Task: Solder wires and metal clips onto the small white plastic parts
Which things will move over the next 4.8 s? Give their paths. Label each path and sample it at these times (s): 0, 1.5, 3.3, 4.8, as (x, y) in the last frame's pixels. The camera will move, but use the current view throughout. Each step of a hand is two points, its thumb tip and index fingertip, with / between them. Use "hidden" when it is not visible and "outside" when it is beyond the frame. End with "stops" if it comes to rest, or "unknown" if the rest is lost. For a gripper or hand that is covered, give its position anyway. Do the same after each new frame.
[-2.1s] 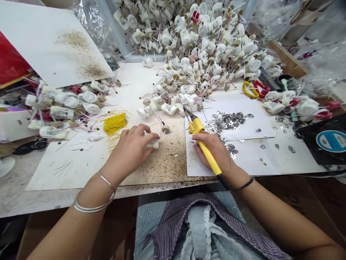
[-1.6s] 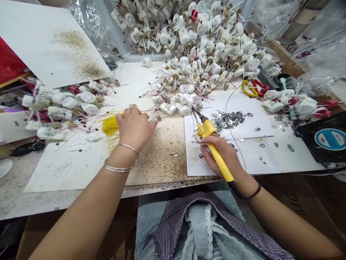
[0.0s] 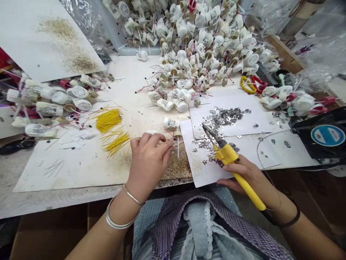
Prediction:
yellow soldering iron: (235, 168) (222, 164) hidden hidden
white plastic part with wires: (154, 134) (152, 125) stops
white plastic part with wires: (171, 124) (171, 124) (179, 138) (175, 158)
white paper sheet: (238, 150) (239, 155) (229, 159) (229, 159)
left hand: (170, 148)/(173, 146) (162, 149)/(168, 146) (198, 155)/(193, 162) (174, 162)/(174, 166)
right hand: (222, 180)/(224, 169) (210, 177)/(211, 166) unknown

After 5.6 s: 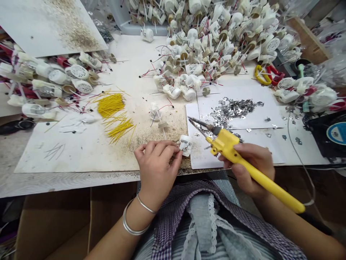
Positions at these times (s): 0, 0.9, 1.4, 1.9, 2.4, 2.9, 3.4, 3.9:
yellow soldering iron: (244, 164) (217, 134) (210, 138) (209, 132) (202, 153) (237, 166) (239, 181) (238, 182)
white plastic part with wires: (185, 145) (190, 141) (187, 142) (186, 138) (181, 142) (178, 140) (179, 138) (180, 138)
short yellow wire: hidden (135, 132) (175, 144) hidden hidden hidden hidden hidden
left hand: (181, 151)/(180, 155) (138, 137)/(141, 135) (172, 148)/(175, 147) (169, 152)/(170, 151) (177, 150)/(177, 151) (172, 147)/(172, 151) (175, 145)/(174, 148) (177, 146)/(176, 149)
right hand: (230, 168)/(234, 151) (197, 138)/(204, 123) (193, 144)/(197, 130) (191, 136)/(198, 122) (190, 155)/(189, 147) (219, 166)/(216, 161) (225, 179)/(227, 167) (224, 180)/(226, 167)

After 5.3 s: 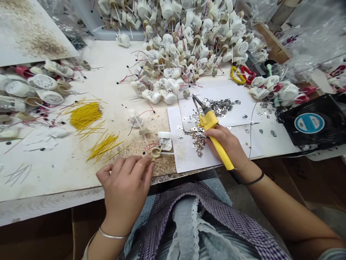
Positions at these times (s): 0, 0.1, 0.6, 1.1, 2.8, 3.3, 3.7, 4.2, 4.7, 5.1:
yellow soldering iron: (216, 139) (212, 139) (204, 147) hidden (243, 172) (197, 144) (193, 144) (206, 139) (238, 159) (226, 166)
white plastic part with wires: (134, 119) (134, 119) (134, 119) (134, 119) (134, 119) (134, 119) (134, 119) (148, 123) (163, 126) (163, 126)
left hand: (152, 163)/(151, 160) (149, 164)/(151, 163) (180, 158)/(177, 159) (179, 155)/(177, 157) (179, 155)/(178, 157) unknown
right hand: (207, 141)/(203, 134) (207, 140)/(201, 134) (193, 151)/(191, 144) unknown

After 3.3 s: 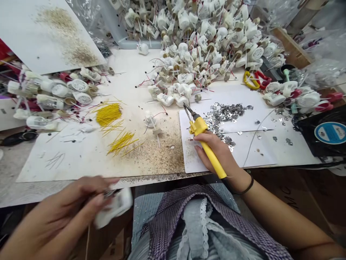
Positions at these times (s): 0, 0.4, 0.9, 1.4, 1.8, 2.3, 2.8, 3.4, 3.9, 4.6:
yellow soldering iron: (207, 145) (203, 145) (216, 141) (248, 163) (236, 169) (239, 170) (198, 139) (194, 151) (228, 188) (229, 168)
white plastic part with wires: (150, 119) (150, 119) (163, 123) (174, 127) (174, 127) (174, 127) (174, 135) (176, 151) stops
right hand: (198, 147)/(195, 141) (196, 146)/(191, 141) (203, 143)/(205, 133) (232, 159)/(237, 145) (224, 168)/(225, 158) (227, 168)/(228, 159) (189, 146)/(184, 136) (186, 157)/(181, 149) (219, 189)/(217, 179) (220, 172)/(221, 157)

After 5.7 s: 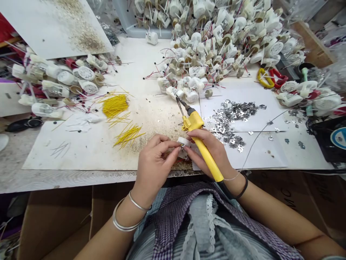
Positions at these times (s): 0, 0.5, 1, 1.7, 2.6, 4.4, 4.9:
yellow soldering iron: (201, 143) (208, 160) (242, 187) (234, 197) (237, 143) hidden (224, 159)
left hand: (177, 148)/(181, 148) (180, 154)/(182, 156) (173, 155)/(174, 158) (174, 157)/(175, 160) (180, 151)/(178, 154) (197, 152)/(194, 156) unknown
right hand: (188, 148)/(188, 137) (195, 164)/(194, 157) (230, 188)/(234, 176) (224, 192)/(218, 191) (229, 142)/(226, 136) unknown

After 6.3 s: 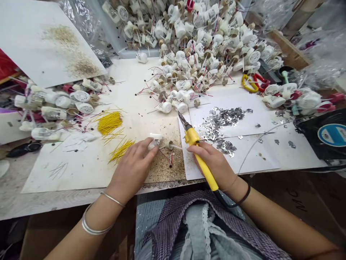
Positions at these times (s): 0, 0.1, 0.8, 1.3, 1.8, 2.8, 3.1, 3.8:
yellow soldering iron: (198, 155) (198, 157) (258, 185) (252, 193) (252, 199) (178, 149) (185, 137) (225, 173)
white plastic part with wires: (156, 142) (156, 141) (160, 148) (164, 147) (163, 146) (161, 156) (162, 147) (178, 160)
left hand: (150, 158)/(157, 150) (152, 160)/(157, 152) (186, 162)/(187, 166) (189, 161)/(188, 167) (191, 162)/(188, 168) (152, 163)/(151, 164) (156, 165)/(160, 164) (172, 166)/(174, 167)
right hand: (196, 156)/(187, 151) (192, 159)/(186, 153) (245, 182)/(251, 167) (239, 190)/(238, 179) (238, 196)/(236, 188) (172, 155)/(165, 150) (171, 146)/(171, 135) (209, 174)/(205, 172)

